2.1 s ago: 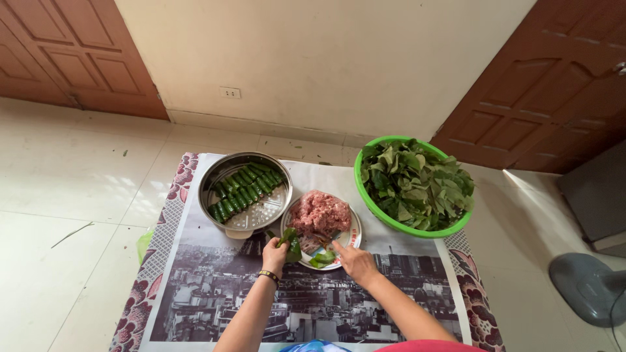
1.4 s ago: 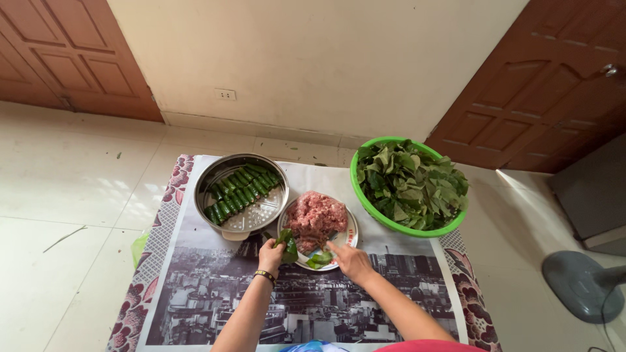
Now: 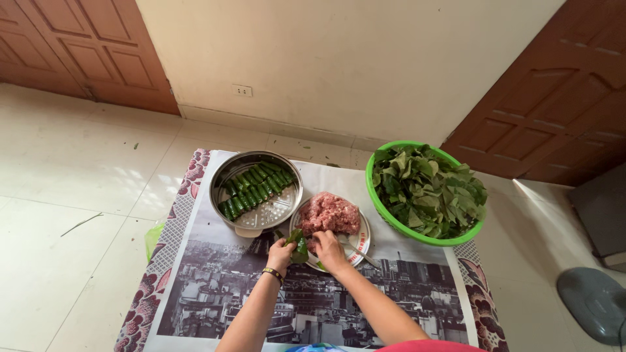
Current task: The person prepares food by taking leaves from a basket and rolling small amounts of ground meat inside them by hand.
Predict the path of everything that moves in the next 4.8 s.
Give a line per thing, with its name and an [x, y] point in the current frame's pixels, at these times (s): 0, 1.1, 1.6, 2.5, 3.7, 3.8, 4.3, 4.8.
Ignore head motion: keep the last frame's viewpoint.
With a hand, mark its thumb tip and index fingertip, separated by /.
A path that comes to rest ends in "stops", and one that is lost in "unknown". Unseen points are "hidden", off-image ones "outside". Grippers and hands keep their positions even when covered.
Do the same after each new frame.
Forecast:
green leaf wrapper: [297, 246] [297, 248] [298, 246] [316, 243] [324, 235] [323, 235] [325, 236] [310, 229]
small portion of ground meat: [313, 243] [314, 248] [316, 246] [315, 229] [324, 225] [324, 226] [324, 227] [312, 220]
left hand: [296, 240]/[296, 239] [296, 240]/[296, 240] [297, 239]/[297, 239] [316, 232]/[320, 228] [326, 229]/[330, 224] [326, 229]/[328, 222] [324, 232]/[327, 225] [308, 223]/[310, 219]
right hand: [315, 243]/[314, 234] [319, 250]/[314, 243] [324, 247]/[322, 241] [320, 236]/[316, 223] [334, 230]/[334, 222] [333, 231]/[331, 223] [337, 227]/[336, 214] [341, 225]/[338, 224]

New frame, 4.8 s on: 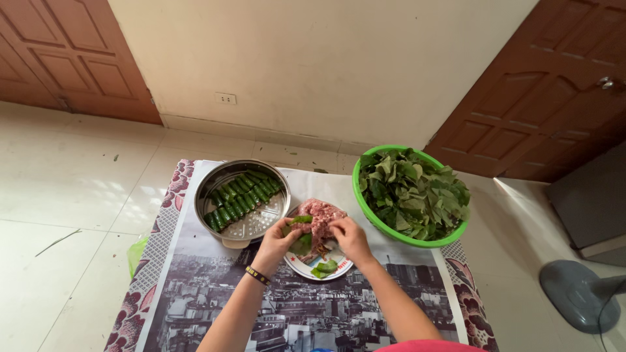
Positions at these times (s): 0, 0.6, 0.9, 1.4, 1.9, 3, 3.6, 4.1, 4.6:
green leaf wrapper: [301, 236] [287, 232] [289, 234] [299, 237] [306, 241] [312, 240] [319, 230] stops
small portion of ground meat: [302, 227] [289, 224] [291, 226] [300, 228] hidden hidden hidden hidden hidden
left hand: [299, 230]/[301, 226] [285, 227]/[287, 221] [287, 228]/[289, 224] [297, 230]/[297, 226] [306, 232]/[309, 227] [308, 232]/[312, 225] [319, 233]/[317, 229] [320, 235]/[314, 236] [321, 238]/[318, 225]
right hand: [332, 230]/[329, 228] [301, 247]/[301, 244] [301, 250]/[300, 243] [318, 229]/[318, 228] [312, 233]/[314, 230] [324, 252]/[315, 232] [328, 234]/[325, 233] [328, 236]/[328, 237] [330, 242]/[332, 241]

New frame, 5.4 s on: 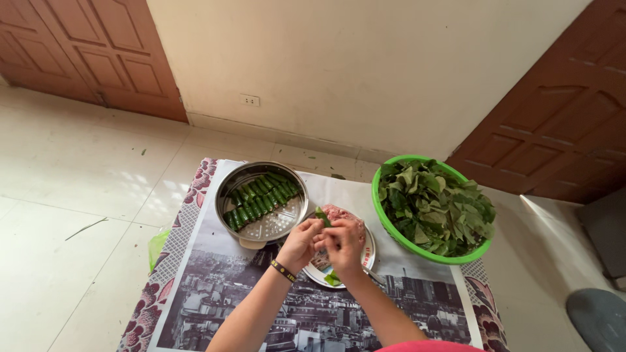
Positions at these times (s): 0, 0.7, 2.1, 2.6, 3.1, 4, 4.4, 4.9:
green leaf wrapper: [323, 219] hidden [233, 221] stops
green leaf wrapper: hidden hidden hidden [441, 212] [402, 224] [368, 243] [361, 236] [354, 238]
left hand: [319, 222]/[323, 223] [230, 194]/[230, 197] [265, 185]/[263, 186] [376, 227]/[376, 221] [392, 223]/[393, 219] [365, 230]/[364, 224] [359, 242]/[366, 236] [350, 235]/[361, 235]
right hand: [325, 236]/[330, 232] [313, 248]/[312, 233] [445, 215]/[452, 214] [455, 213]/[457, 214] [425, 228]/[425, 229] [379, 236]/[373, 230] [373, 234]/[376, 233] [361, 252]/[364, 232]

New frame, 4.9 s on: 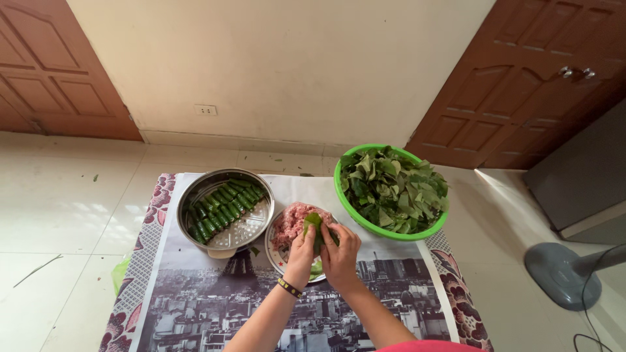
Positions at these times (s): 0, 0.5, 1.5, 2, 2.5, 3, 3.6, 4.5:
green leaf wrapper: [316, 231] [319, 237] [279, 256] [270, 258] [268, 257] [268, 257] [265, 254] [292, 263]
metal spoon: hidden hidden [322, 250] [317, 243] [301, 254] [313, 247] [330, 261] [330, 261]
left hand: [312, 229]/[323, 227] [322, 232]/[325, 231] [279, 252]/[280, 250] [270, 250]/[271, 248] [269, 249]/[269, 247] [268, 251]/[270, 248] [265, 249]/[265, 247] [292, 253]/[296, 252]
right hand: [323, 244]/[323, 224] [326, 225]/[328, 227] [327, 257]/[326, 247] [331, 258]/[323, 244] [316, 266]/[307, 255] [325, 260]/[316, 248] [285, 260]/[285, 256] [295, 254]/[290, 244]

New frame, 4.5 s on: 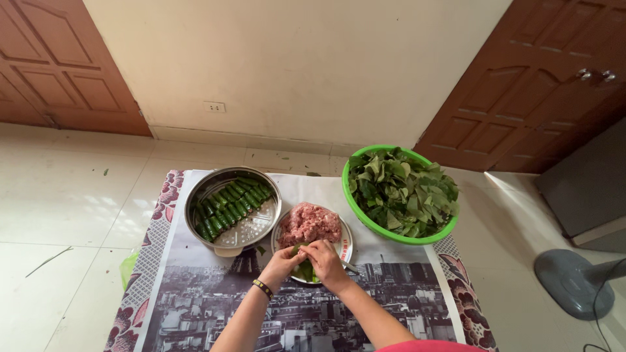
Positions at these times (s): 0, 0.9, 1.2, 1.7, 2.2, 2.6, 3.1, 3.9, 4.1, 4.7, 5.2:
green leaf wrapper: [304, 264] [297, 254] [297, 253] [302, 255] [308, 257] [305, 256] [302, 251] [293, 244] [293, 245] [303, 249] [301, 253]
left hand: [304, 254]/[307, 253] [299, 250]/[301, 242] [297, 248]/[299, 241] [303, 247]/[305, 238] [303, 245]/[310, 242] [301, 238]/[308, 238] [303, 240]/[308, 236] [289, 233]/[299, 231] [290, 233]/[299, 231] [302, 240]/[306, 235] [296, 238]/[301, 235]
right hand: [307, 255]/[302, 245] [314, 231]/[315, 228] [310, 233]/[311, 228] [307, 239]/[305, 236] [306, 245]/[304, 235] [305, 244]/[305, 236] [311, 245]/[309, 237] [316, 235]/[315, 219] [313, 235]/[309, 223] [313, 237]/[310, 230] [316, 254]/[303, 238]

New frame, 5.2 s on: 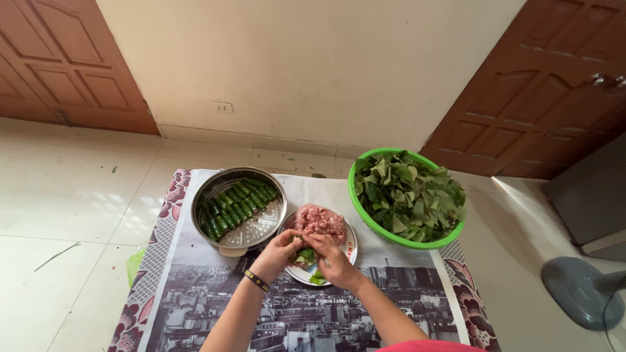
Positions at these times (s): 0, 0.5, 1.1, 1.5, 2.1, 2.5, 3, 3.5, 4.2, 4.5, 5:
green leaf wrapper: [304, 254] [308, 233] [308, 232] [306, 235] [301, 233] [296, 237] [275, 231] hidden hidden hidden hidden
left hand: [299, 240]/[305, 236] [309, 240]/[306, 236] [307, 237]/[303, 238] [307, 239]/[304, 240] [296, 232]/[301, 232] [291, 231]/[295, 235] [274, 232]/[275, 232] [208, 203]/[209, 204] [208, 202]/[203, 204] [210, 202]/[204, 205] [218, 209]/[211, 210]
right hand: [320, 256]/[307, 240] [313, 240]/[310, 239] [315, 238]/[313, 239] [314, 240]/[311, 238] [306, 247]/[305, 239] [300, 250]/[299, 240] [289, 256]/[287, 241] [305, 256]/[298, 244] [307, 262]/[303, 251] [311, 263]/[306, 253] [317, 261]/[312, 252]

